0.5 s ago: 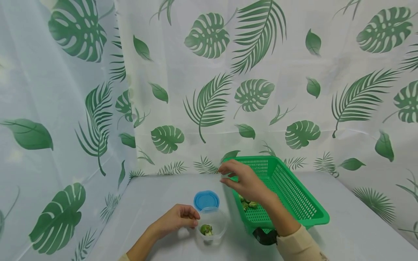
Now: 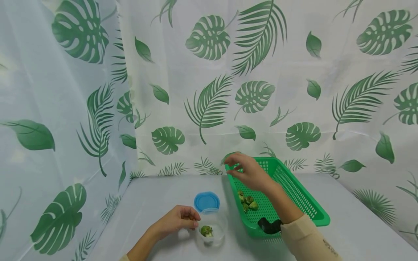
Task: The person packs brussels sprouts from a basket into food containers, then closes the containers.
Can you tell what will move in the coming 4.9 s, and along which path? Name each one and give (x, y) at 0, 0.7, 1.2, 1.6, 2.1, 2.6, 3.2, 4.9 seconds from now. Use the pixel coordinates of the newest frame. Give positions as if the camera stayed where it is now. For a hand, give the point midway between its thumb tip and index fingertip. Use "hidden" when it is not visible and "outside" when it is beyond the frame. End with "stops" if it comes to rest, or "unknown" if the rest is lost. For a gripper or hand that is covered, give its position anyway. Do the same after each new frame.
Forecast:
right hand: (232, 169) (239, 163) (242, 164) (243, 167) (243, 174) (243, 179) (246, 186) (248, 193)

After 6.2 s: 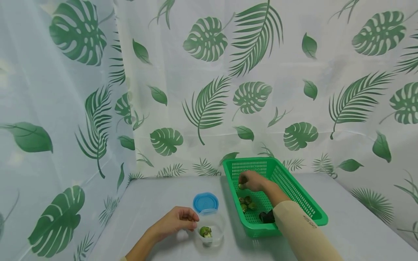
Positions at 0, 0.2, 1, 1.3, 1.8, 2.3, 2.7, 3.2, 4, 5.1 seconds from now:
small green brussels sprout: (242, 186) (241, 182) (240, 169) (239, 166) (235, 159) (230, 152) (224, 150) (222, 152) (219, 161) (216, 180)
right hand: (246, 185) (246, 181) (245, 169) (244, 166) (242, 160) (238, 153) (232, 151) (230, 153) (228, 163) (225, 181)

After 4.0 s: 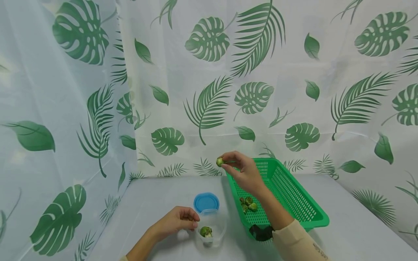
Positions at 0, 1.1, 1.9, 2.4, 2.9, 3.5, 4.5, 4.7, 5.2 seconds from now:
small green brussels sprout: (220, 162) (218, 180) (216, 187) (213, 203) (212, 211) (213, 219) (214, 228) (214, 230) (215, 232)
right hand: (229, 164) (226, 181) (225, 187) (221, 203) (220, 210) (220, 219) (221, 228) stops

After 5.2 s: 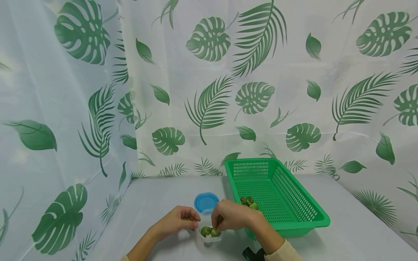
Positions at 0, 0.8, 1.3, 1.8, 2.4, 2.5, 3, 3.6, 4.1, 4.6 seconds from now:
right hand: (222, 230) (219, 225) (217, 220) (215, 210) (218, 189) (218, 186) (223, 176) (233, 169) (239, 167) (243, 165)

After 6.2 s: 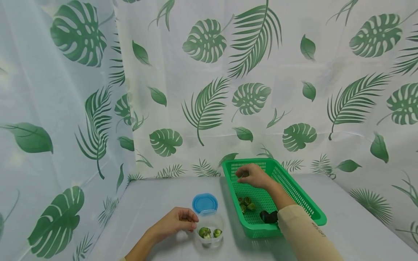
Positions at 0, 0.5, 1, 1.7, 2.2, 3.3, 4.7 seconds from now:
round green brussels sprout: (240, 200) (240, 200) (240, 200) (240, 200) (241, 200) (240, 196) (237, 185)
right hand: (243, 178) (243, 183) (245, 188) (247, 197) (248, 199) (247, 195) (243, 182)

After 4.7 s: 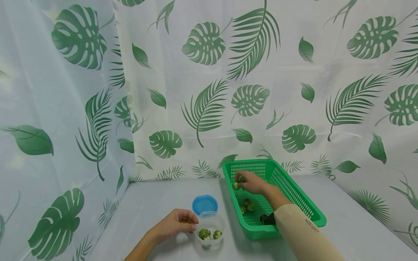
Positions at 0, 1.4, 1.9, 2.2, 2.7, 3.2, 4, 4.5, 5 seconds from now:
round green brussels sprout: (236, 186) (232, 174) (231, 172) (229, 169) (227, 164) (220, 160) (216, 161) (212, 166) (209, 170)
right hand: (243, 183) (240, 172) (238, 170) (237, 168) (234, 163) (229, 160) (226, 161) (222, 166) (220, 171)

